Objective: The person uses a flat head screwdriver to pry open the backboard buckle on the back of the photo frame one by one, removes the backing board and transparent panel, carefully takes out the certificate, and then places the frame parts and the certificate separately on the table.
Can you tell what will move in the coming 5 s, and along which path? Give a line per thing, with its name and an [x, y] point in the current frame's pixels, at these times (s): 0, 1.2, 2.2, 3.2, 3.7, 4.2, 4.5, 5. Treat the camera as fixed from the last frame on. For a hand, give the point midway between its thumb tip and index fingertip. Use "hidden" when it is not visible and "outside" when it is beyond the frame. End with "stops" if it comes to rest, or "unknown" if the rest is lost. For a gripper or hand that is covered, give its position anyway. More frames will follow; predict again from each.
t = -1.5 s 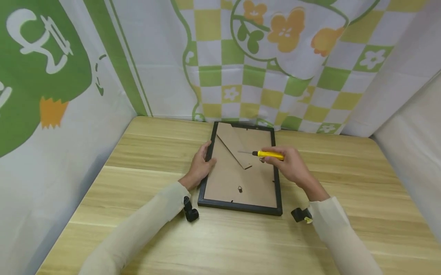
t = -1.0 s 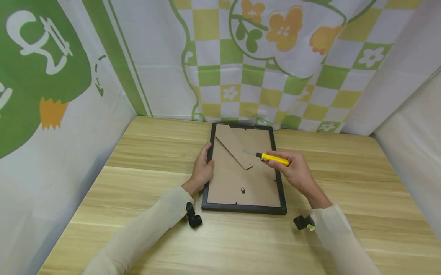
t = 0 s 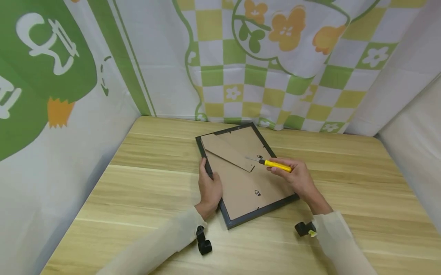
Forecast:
yellow-handled screwdriver: [273, 164] [275, 165] [275, 165] [271, 162] [260, 160] [246, 160] [240, 157] [232, 156]
left hand: [203, 162] [205, 134] [200, 148] [193, 172] [192, 177] [198, 166] [200, 160] [201, 158]
right hand: [263, 164] [265, 164] [266, 165] [261, 162] [251, 161] [238, 160] [233, 158] [226, 156]

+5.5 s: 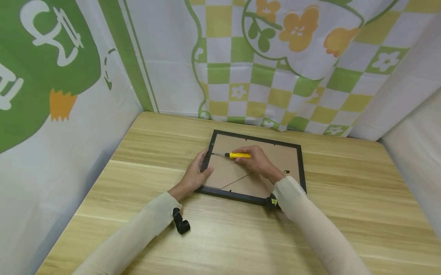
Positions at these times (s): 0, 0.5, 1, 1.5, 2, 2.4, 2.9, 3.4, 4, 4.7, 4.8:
yellow-handled screwdriver: [234, 155] [231, 150] [215, 145] [230, 149] [219, 146] [216, 143] [244, 145] [260, 149] [262, 151] stops
left hand: [204, 157] [205, 157] [205, 157] [205, 157] [205, 157] [206, 157] [206, 149] [208, 143] [203, 148] [200, 150] [200, 145]
right hand: [228, 156] [223, 150] [209, 145] [222, 149] [212, 145] [208, 144] [236, 145] [251, 149] [255, 151] stops

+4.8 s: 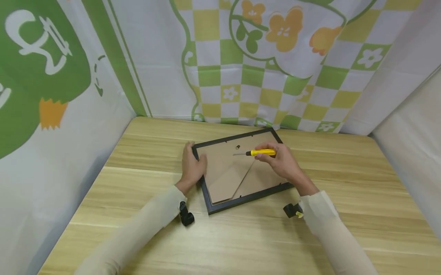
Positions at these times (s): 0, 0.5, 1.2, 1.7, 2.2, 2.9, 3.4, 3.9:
black photo frame: [243, 167] [242, 167] [242, 168] [241, 173] stops
yellow-handled screwdriver: [257, 153] [261, 155] [261, 156] [262, 158] [264, 157] [262, 160] [259, 161] [254, 163]
left hand: [194, 148] [200, 140] [203, 143] [198, 153] [199, 159] [202, 158] [199, 167] [201, 176]
right hand: [249, 153] [252, 155] [253, 157] [254, 159] [255, 158] [253, 160] [251, 161] [246, 164]

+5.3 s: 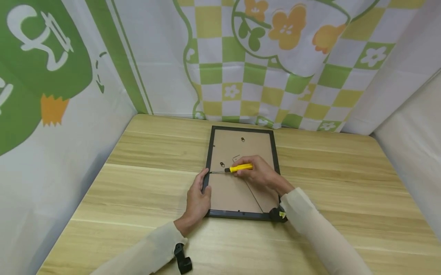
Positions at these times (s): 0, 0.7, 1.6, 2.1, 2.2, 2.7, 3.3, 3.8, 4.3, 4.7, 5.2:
yellow-handled screwdriver: [236, 168] [218, 163] [241, 155] [238, 148] [237, 148] [234, 147] [233, 146] [217, 137] [223, 139] [253, 147] [296, 151]
right hand: [228, 169] [210, 163] [233, 156] [232, 149] [231, 148] [229, 148] [227, 147] [211, 138] [218, 139] [247, 148] [287, 152]

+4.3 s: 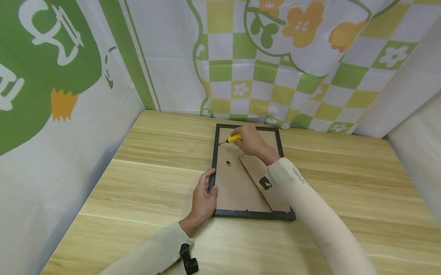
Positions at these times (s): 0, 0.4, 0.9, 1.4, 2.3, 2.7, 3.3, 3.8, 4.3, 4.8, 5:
yellow-handled screwdriver: [232, 139] [262, 148] [307, 153] [352, 174] [378, 184] [385, 185] [385, 185] [385, 183] [388, 187] stops
right hand: [226, 138] [255, 147] [297, 153] [338, 173] [368, 185] [376, 186] [377, 187] [381, 177] [313, 169] [278, 176] [279, 176]

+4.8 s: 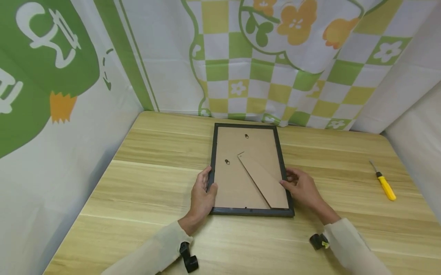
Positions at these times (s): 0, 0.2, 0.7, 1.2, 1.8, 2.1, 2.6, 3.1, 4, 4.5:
black photo frame: [248, 167] [248, 168] [247, 176] [252, 185] [252, 188] [253, 187] [254, 179] [254, 176] stops
left hand: [208, 173] [203, 169] [186, 155] [192, 152] [204, 156] [203, 158] [201, 163] [199, 168] stops
right hand: [276, 174] [277, 174] [276, 169] [276, 165] [275, 164] [282, 161] [298, 163] [290, 168] [286, 164] [244, 170]

